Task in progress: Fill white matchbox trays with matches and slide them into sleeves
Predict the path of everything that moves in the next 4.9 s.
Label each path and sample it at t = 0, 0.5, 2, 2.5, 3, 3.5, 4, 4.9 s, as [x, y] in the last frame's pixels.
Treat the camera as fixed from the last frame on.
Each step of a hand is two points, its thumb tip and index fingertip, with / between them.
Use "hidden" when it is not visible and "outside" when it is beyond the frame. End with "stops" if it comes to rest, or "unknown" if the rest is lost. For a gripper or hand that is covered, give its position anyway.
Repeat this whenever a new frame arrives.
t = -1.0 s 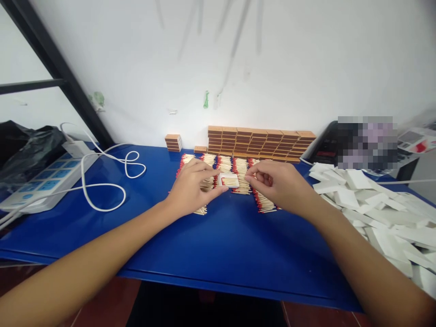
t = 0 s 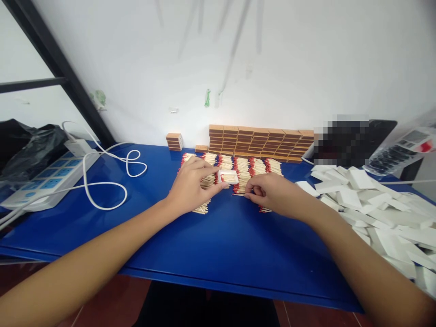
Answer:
white matchbox tray: [228, 177] [226, 177] [232, 188] [233, 186] [229, 179] [227, 179] [232, 185] [226, 174]
left hand: [227, 185]/[223, 171] [226, 186]/[221, 172] [232, 198]/[230, 181] [232, 195]/[230, 179] [228, 187]/[224, 172] [227, 186]/[223, 172] [233, 193]/[230, 178] [228, 182]/[222, 170]
right hand: [251, 195]/[250, 200] [250, 193]/[252, 198] [241, 188]/[242, 192] [242, 182]/[243, 187] [249, 196]/[248, 200] [250, 194]/[252, 197] [236, 183]/[242, 186] [249, 194]/[252, 199]

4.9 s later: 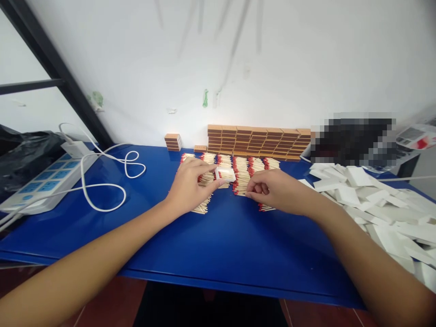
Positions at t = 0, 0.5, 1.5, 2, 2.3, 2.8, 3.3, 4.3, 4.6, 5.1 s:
white matchbox tray: [225, 174] [225, 177] [233, 184] [227, 176] [227, 177] [233, 185] [230, 179] [227, 178] stops
red-tipped match: hidden hidden hidden [240, 193] [240, 196] [236, 180] hidden hidden hidden hidden
left hand: [227, 182]/[220, 170] [226, 183]/[221, 171] [232, 194]/[230, 176] [228, 184]/[221, 170] [227, 185]/[221, 170] [231, 193]/[229, 176] [230, 189]/[227, 174] [228, 186]/[224, 172] stops
right hand: [248, 194]/[251, 198] [249, 198]/[251, 203] [242, 180]/[245, 183] [247, 193]/[245, 197] [248, 196]/[247, 200] [239, 182]/[240, 184] [244, 179]/[245, 183] [250, 197]/[250, 197] [252, 199]/[254, 202] [249, 191]/[255, 195]

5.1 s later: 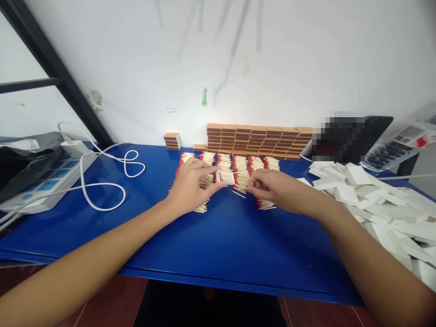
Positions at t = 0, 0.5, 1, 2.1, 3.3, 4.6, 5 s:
white matchbox tray: [225, 177] [225, 177] [225, 179] [232, 185] [229, 181] [225, 177] [230, 185]
red-tipped match: hidden hidden hidden hidden [240, 194] [236, 197] [233, 184]
left hand: [226, 185]/[221, 170] [225, 186]/[220, 172] [225, 186]/[221, 172] [231, 193]/[231, 177] [230, 190]/[228, 176] [226, 184]/[221, 171] [230, 192]/[227, 177]
right hand: [249, 190]/[255, 194] [248, 191]/[258, 196] [248, 189]/[257, 194] [244, 181]/[244, 182] [247, 178]/[240, 176] [241, 194]/[246, 200] [239, 184]/[243, 188]

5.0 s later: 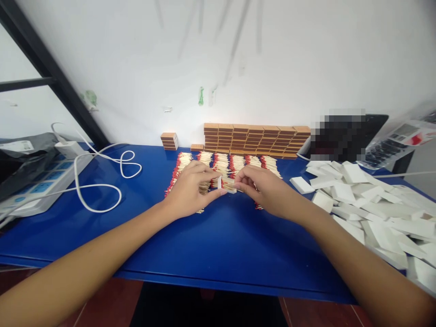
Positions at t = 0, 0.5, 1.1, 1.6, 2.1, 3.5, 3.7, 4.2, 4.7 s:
white matchbox tray: [227, 184] [229, 183] [224, 177] [223, 175] [223, 175] [229, 185] [228, 182] [223, 176] [222, 177]
red-tipped match: hidden hidden [236, 191] [235, 193] [234, 194] [231, 182] hidden hidden hidden
left hand: [227, 192]/[225, 177] [228, 190]/[226, 175] [225, 184]/[220, 171] [224, 183]/[219, 170] [225, 184]/[219, 170] [230, 193]/[229, 176] [228, 189]/[224, 173] [224, 184]/[219, 169] [224, 185]/[219, 170]
right hand: [236, 184]/[240, 188] [240, 178]/[241, 180] [244, 191]/[245, 194] [242, 192]/[245, 196] [242, 194]/[244, 199] [236, 183]/[238, 186] [242, 178]/[243, 181] [241, 194]/[242, 197] [245, 191]/[246, 194]

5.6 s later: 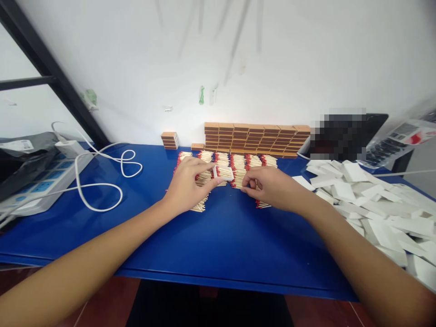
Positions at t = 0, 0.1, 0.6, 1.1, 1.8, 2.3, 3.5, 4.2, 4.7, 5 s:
white matchbox tray: [223, 173] [224, 173] [224, 174] [229, 182] [224, 174] [223, 174] [230, 183] [226, 173] [227, 176] [226, 177]
red-tipped match: hidden hidden hidden hidden [240, 191] [235, 195] [231, 179] hidden hidden hidden
left hand: [224, 180]/[219, 167] [225, 181]/[219, 167] [224, 182]/[220, 169] [228, 189]/[226, 174] [225, 182]/[219, 169] [224, 182]/[218, 168] [230, 190]/[230, 175] [226, 182]/[222, 169] stops
right hand: [247, 189]/[246, 191] [247, 190]/[246, 192] [249, 192]/[248, 193] [240, 182]/[241, 184] [243, 182]/[246, 187] [244, 192]/[245, 198] [237, 182]/[236, 184] [246, 184]/[248, 186] [246, 191]/[248, 193] [246, 192]/[248, 195]

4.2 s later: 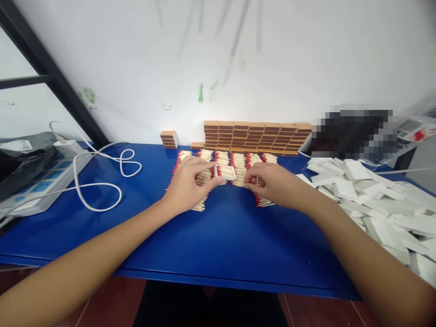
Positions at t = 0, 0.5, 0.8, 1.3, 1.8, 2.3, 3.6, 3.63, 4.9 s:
red-tipped match: hidden hidden hidden [238, 190] [237, 192] [237, 177] hidden hidden hidden
right hand: [246, 183]/[248, 186] [246, 190]/[248, 193] [246, 191]/[248, 195] [244, 190]/[248, 195] [245, 192]/[247, 196] [241, 178]/[247, 183] [241, 189]/[243, 193] stops

